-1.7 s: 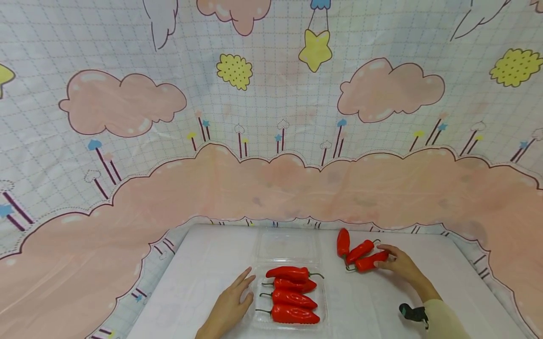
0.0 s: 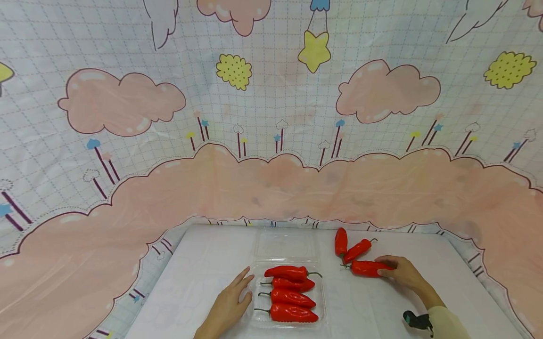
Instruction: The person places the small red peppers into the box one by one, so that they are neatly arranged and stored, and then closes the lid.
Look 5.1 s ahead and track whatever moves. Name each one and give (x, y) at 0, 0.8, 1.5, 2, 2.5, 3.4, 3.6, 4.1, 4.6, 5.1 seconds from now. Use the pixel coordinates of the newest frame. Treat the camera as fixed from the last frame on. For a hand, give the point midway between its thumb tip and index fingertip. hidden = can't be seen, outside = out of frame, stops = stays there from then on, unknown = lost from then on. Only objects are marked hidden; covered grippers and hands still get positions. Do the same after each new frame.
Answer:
red pepper: (370, 269) (371, 270) (370, 270) (366, 265) (362, 262) (353, 262) (350, 264) (345, 269) (343, 273) (339, 278)
right hand: (370, 267) (371, 268) (371, 267) (367, 262) (363, 259) (356, 260) (353, 262) (347, 266) (345, 270) (342, 274)

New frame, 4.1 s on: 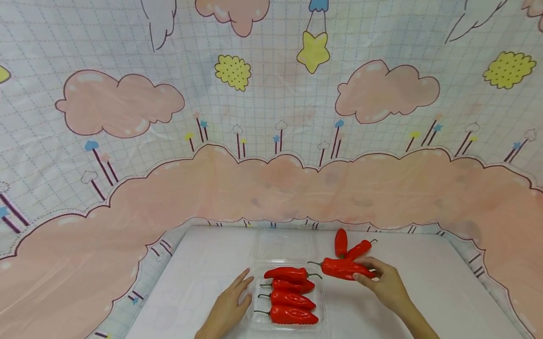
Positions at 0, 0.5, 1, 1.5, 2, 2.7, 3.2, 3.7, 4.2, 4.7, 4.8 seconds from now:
red pepper: (345, 270) (343, 274) (339, 279) (329, 278) (320, 279) (316, 277) (311, 279) (305, 279) (298, 282) stops
right hand: (347, 267) (345, 271) (342, 275) (331, 276) (323, 278) (318, 275) (313, 277) (308, 278) (300, 280) (296, 282) (295, 282)

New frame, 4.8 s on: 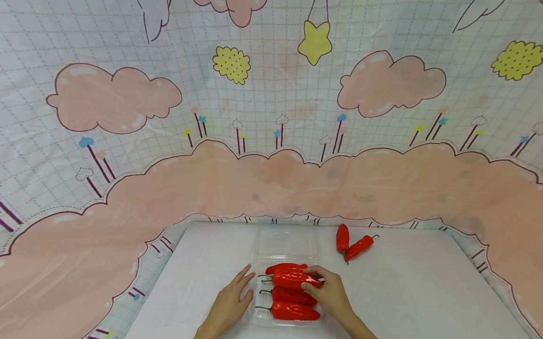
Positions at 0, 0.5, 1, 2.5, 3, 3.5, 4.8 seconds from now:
right hand: (296, 279) (295, 280) (295, 282) (308, 271) (314, 265) (325, 258) (348, 244)

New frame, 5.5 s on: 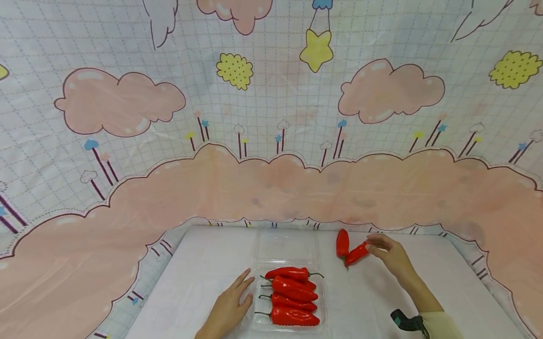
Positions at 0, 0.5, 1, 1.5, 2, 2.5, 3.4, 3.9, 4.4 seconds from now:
right hand: (361, 241) (363, 242) (364, 244) (361, 246) (358, 247) (360, 250) (365, 253) (363, 257) (363, 261)

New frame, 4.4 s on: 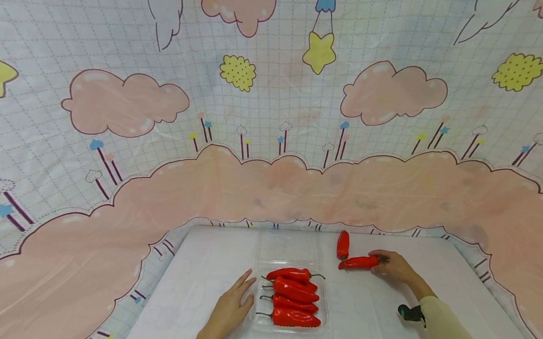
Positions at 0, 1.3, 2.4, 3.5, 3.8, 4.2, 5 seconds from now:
red pepper: (360, 263) (360, 271) (365, 277) (359, 277) (359, 277) (356, 271) (348, 273)
right hand: (364, 263) (365, 273) (371, 281) (366, 284) (365, 283) (362, 277) (355, 278)

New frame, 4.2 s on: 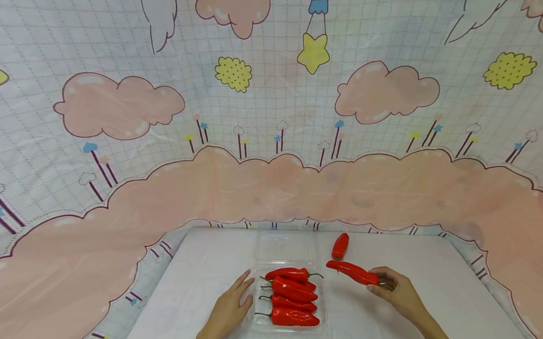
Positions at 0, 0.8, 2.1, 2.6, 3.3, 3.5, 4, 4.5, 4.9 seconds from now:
red pepper: (354, 272) (345, 275) (322, 283) (308, 287) (299, 287) (297, 288) (293, 295) (292, 298) (291, 301)
right hand: (360, 278) (352, 280) (330, 288) (319, 290) (307, 289) (305, 290) (301, 297) (299, 301) (298, 304)

